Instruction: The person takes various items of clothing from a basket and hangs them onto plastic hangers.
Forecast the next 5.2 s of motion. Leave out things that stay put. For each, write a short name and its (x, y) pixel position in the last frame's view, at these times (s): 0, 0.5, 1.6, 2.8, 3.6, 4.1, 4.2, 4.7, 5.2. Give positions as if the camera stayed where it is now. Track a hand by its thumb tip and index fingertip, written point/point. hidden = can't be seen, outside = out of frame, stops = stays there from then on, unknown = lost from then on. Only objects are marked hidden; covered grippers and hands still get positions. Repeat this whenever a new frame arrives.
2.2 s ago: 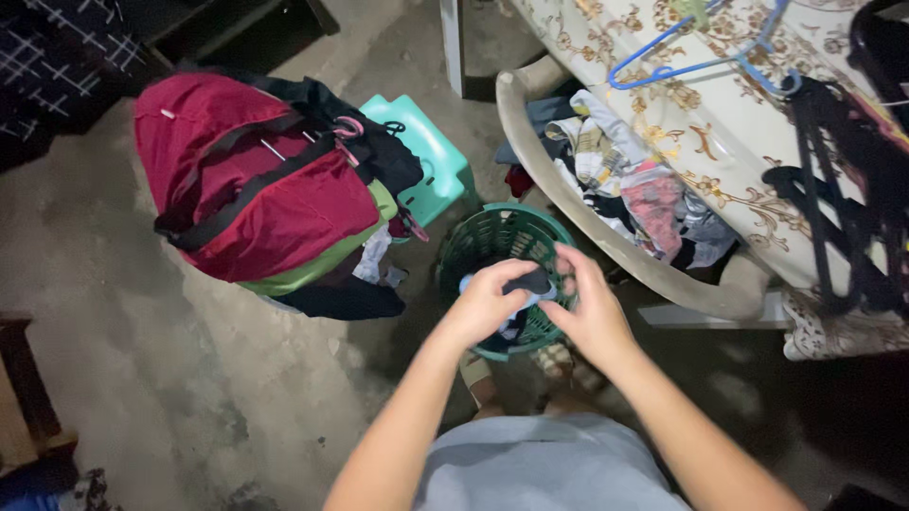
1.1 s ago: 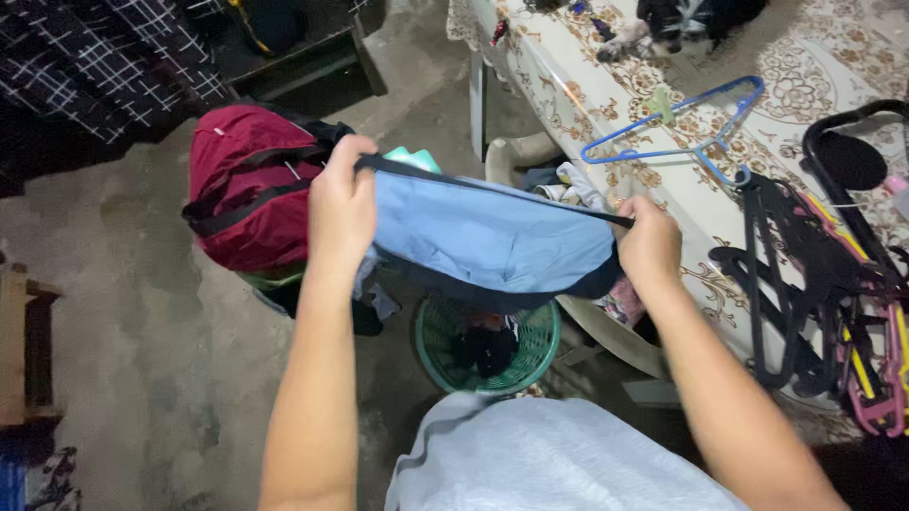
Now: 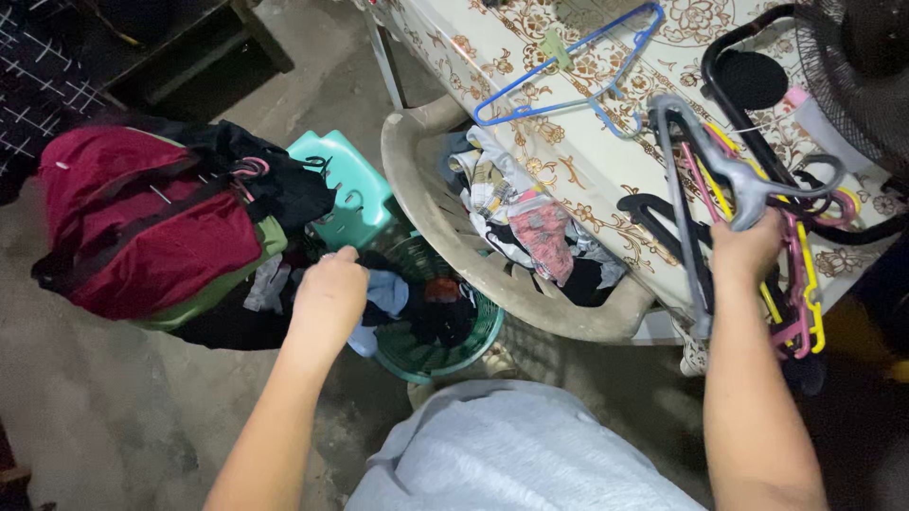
light blue shorts with dark waistband: (376, 301) (366, 274) (336, 329) (350, 253) (321, 249) (363, 260) (355, 243) (320, 268) (119, 299)
black plastic hanger: (717, 192) (557, 242) (260, 266) (235, 231) (244, 205) (291, 179) (312, 169) (249, 209) (108, 202)
left hand: (360, 284)/(359, 286) (317, 249)/(313, 240) (212, 320)/(209, 294) (190, 281)/(200, 255) (206, 257)/(200, 235) (218, 296)/(225, 265) (229, 288)/(216, 264) (180, 305)/(165, 301) (23, 218)/outside
right hand: (727, 230)/(774, 212) (608, 253)/(618, 224) (412, 223)/(400, 222) (535, 142)/(528, 127) (426, 210)/(420, 138) (444, 171)/(439, 142) (450, 166)/(440, 137) (425, 176)/(426, 158) (272, 280)/(267, 274)

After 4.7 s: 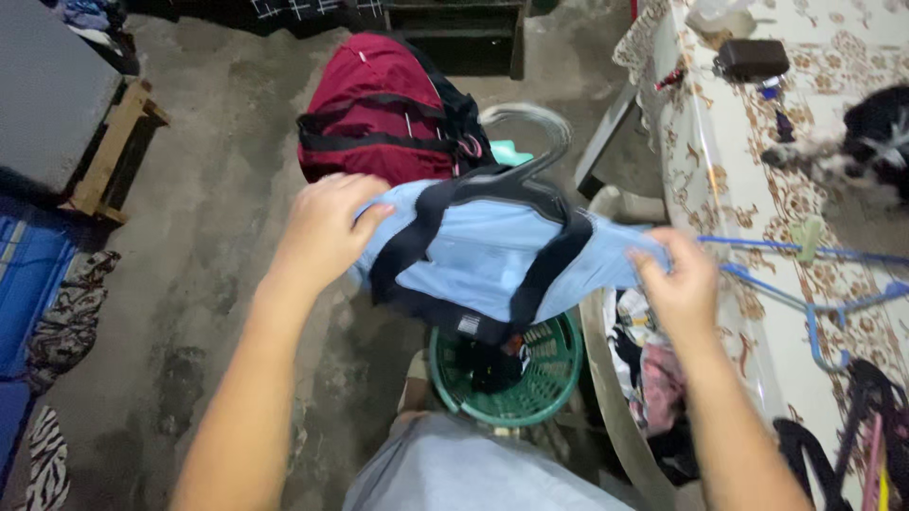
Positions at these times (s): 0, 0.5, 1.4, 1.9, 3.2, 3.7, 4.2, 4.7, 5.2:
light blue shorts with dark waistband: (490, 255) (316, 152) (402, 158) stops
black plastic hanger: (508, 185) (402, 115) hidden hidden hidden hidden hidden (449, 133) (449, 133)
black shorts with white trim: hidden hidden (490, 295) (495, 338) (488, 282) (452, 283) (456, 336) (432, 414) (467, 433)
green laundry basket: (506, 366) (506, 366) (506, 366) (510, 349) (509, 334) (535, 380) stops
black underwear with neon yellow band: hidden hidden (477, 328) (477, 328) (521, 433) (533, 370) (513, 344) stops
orange underwear with gray band: (502, 333) (502, 333) (502, 333) (502, 333) (553, 380) (503, 372) stops
left hand: (391, 208)/(382, 197) (323, 63)/(305, 33) (435, 310)/(441, 300) (449, 359)/(452, 345) (470, 380)/(474, 357) (445, 352)/(460, 357) (449, 374)/(462, 373) (367, 362)/(369, 349) (375, 357)/(383, 345)
right hand: (627, 250)/(639, 236) (423, 226)/(421, 218) (503, 424)/(510, 422) (506, 392)/(517, 387) (542, 369)/(534, 365) (553, 368)/(539, 360) (484, 410)/(482, 393) (505, 457)/(515, 445) (540, 464)/(542, 462)

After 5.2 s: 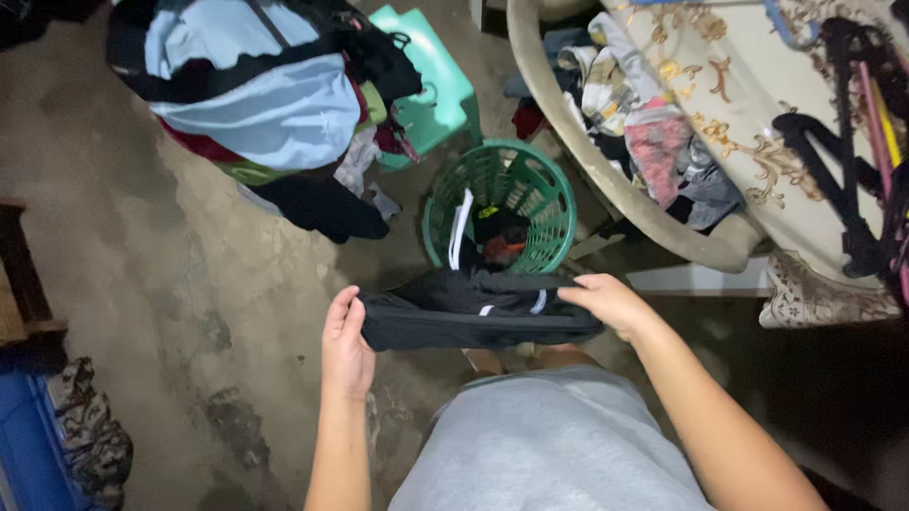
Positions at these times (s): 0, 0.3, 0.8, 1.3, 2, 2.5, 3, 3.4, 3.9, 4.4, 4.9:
black shorts with white trim: (476, 309) (549, 292) (717, 303) (612, 248) (720, 279) (669, 222) (450, 224) (483, 259) (451, 422) (364, 356) (382, 300)
black plastic hanger: (859, 121) (859, 121) (859, 121) (859, 121) (859, 121) (854, 143) (901, 110) (585, 215) (569, 224) (509, 212) (385, 227)
left hand: (360, 305)/(361, 291) (440, 288)/(423, 264) (570, 217)/(560, 230) (448, 277)/(412, 307) (605, 239)/(605, 174) (563, 211)/(560, 215) (408, 177)/(403, 179) (448, 190)/(441, 168) (438, 260)/(464, 228) (364, 285)/(372, 250) (304, 271)/(302, 245)
right hand: (563, 302)/(564, 300) (616, 240)/(562, 260) (696, 283)/(658, 272) (680, 188)/(665, 168) (685, 232)/(675, 212) (864, 195)/(903, 182) (886, 177)/(896, 180) (657, 244)/(679, 239) (567, 257)/(598, 237) (428, 227)/(444, 208) (495, 174)/(487, 162)

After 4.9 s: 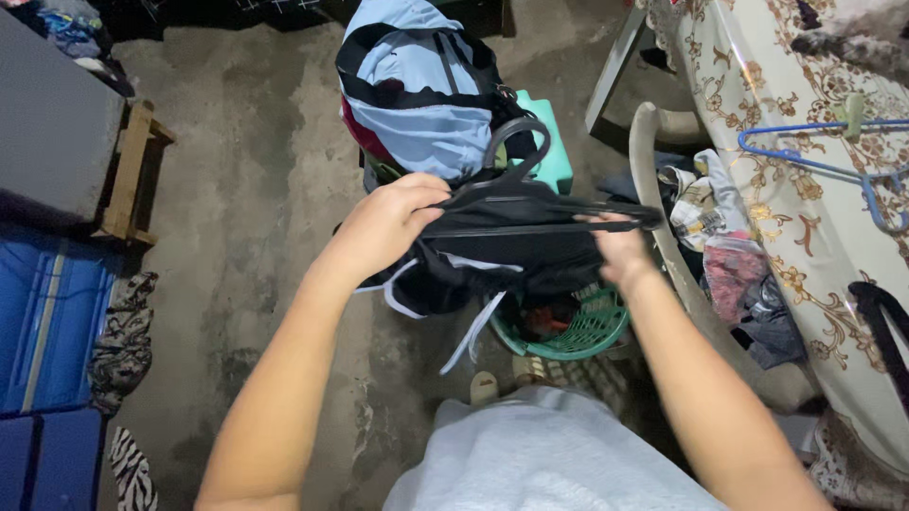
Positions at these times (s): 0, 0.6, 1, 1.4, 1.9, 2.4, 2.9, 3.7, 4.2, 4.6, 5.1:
black shorts with white trim: (490, 255) (562, 215) (584, 164) (592, 156) (486, 130) (382, 143) (363, 97) (387, 110) stops
black plastic hanger: (518, 202) (577, 164) (597, 101) (620, 94) (524, 89) (408, 68) (416, 24) (476, 64) stops
green laundry basket: (561, 309) (561, 309) (561, 309) (561, 309) (561, 309) (561, 309) (561, 309) (561, 309) (561, 309) (558, 284) (559, 278)
left hand: (441, 212)/(448, 194) (485, 183)/(498, 172) (514, 127)/(520, 113) (464, 108)/(499, 62) (364, 106)/(359, 71) (261, 119)/(283, 115) (269, 36)/(267, 30) (472, 122)/(475, 98) (509, 274)/(511, 265) (504, 321)/(500, 305) (490, 321)/(494, 306)
right hand: (586, 220)/(582, 209) (724, 158)/(719, 148) (708, 210)/(703, 180) (707, 148)/(710, 123) (612, 136)/(614, 112) (476, 132)/(478, 115) (445, 126)/(442, 126) (547, 276)/(557, 270) (561, 364)/(567, 355) (546, 348)/(547, 343) (556, 315)/(553, 304)

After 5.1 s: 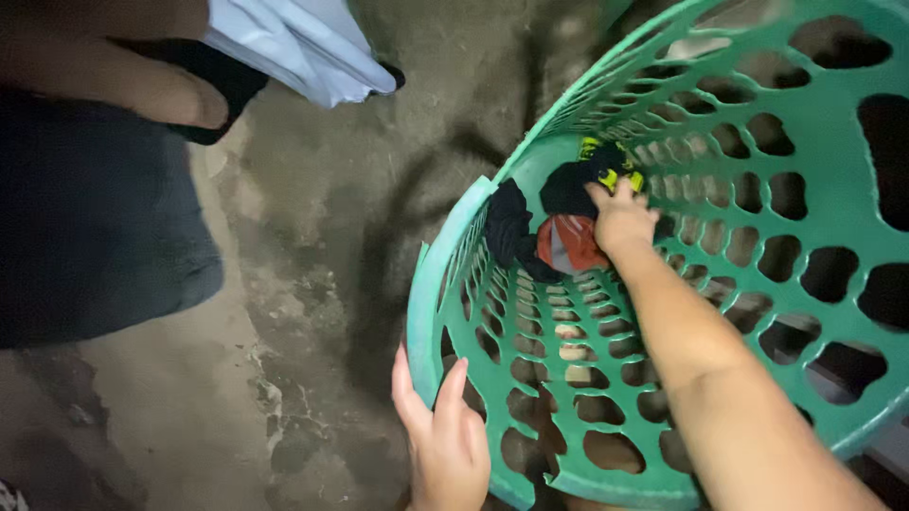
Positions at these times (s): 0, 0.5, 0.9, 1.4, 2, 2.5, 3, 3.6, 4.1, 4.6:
green laundry basket: (660, 241) (672, 283) (698, 330) (687, 208) (635, 199) hidden hidden hidden hidden hidden
black underwear with neon yellow band: (596, 173) (626, 219) (689, 210) (585, 140) (571, 145) hidden hidden hidden hidden hidden
orange underwear with gray band: (571, 244) (571, 244) (571, 244) (571, 244) (574, 276) (581, 333) hidden hidden hidden hidden
plain black garment: (507, 223) (507, 223) (507, 223) (507, 223) (526, 186) (773, 453) hidden hidden hidden hidden
left hand: (461, 404)/(461, 358) (458, 395)/(448, 353) (455, 403)/(440, 358) (464, 405)/(454, 359) (455, 378)/(447, 335) (500, 478)/(453, 410) unknown
right hand: (596, 218)/(587, 192) (667, 222)/(635, 215) (763, 211)/(764, 195) (563, 237)/(562, 206) (522, 236)/(526, 225) (725, 414)/(716, 390) unknown

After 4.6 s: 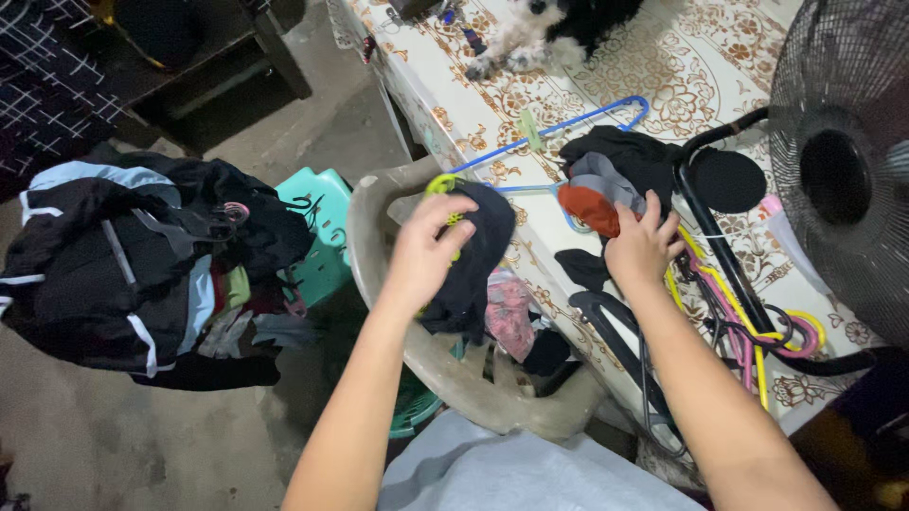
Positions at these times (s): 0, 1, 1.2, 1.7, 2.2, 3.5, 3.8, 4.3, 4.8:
black underwear with neon yellow band: (466, 255) (501, 269) (513, 300) (526, 284) (440, 269) (479, 299) (497, 331) (449, 328) (416, 276)
orange underwear with gray band: (599, 199) (547, 230) stops
thin black plastic hanger: (696, 334) (696, 334) (696, 334) (696, 334) (696, 334) (696, 334) (696, 334) (663, 351) (665, 343)
left hand: (462, 225)/(464, 206) (502, 301)/(480, 256) (472, 299)/(472, 267) (432, 306)/(431, 301) (416, 252)/(447, 223) (387, 267)/(386, 239) (419, 270)/(421, 252) (418, 251)/(428, 234) (379, 242)/(397, 217)
right hand: (616, 237)/(613, 208) (497, 240)/(481, 242) (511, 246)/(499, 236) (588, 217)/(604, 219) (495, 271)/(489, 296) (587, 343)/(596, 317) (601, 385)/(612, 371) (632, 373)/(657, 360) (662, 362)/(695, 367)

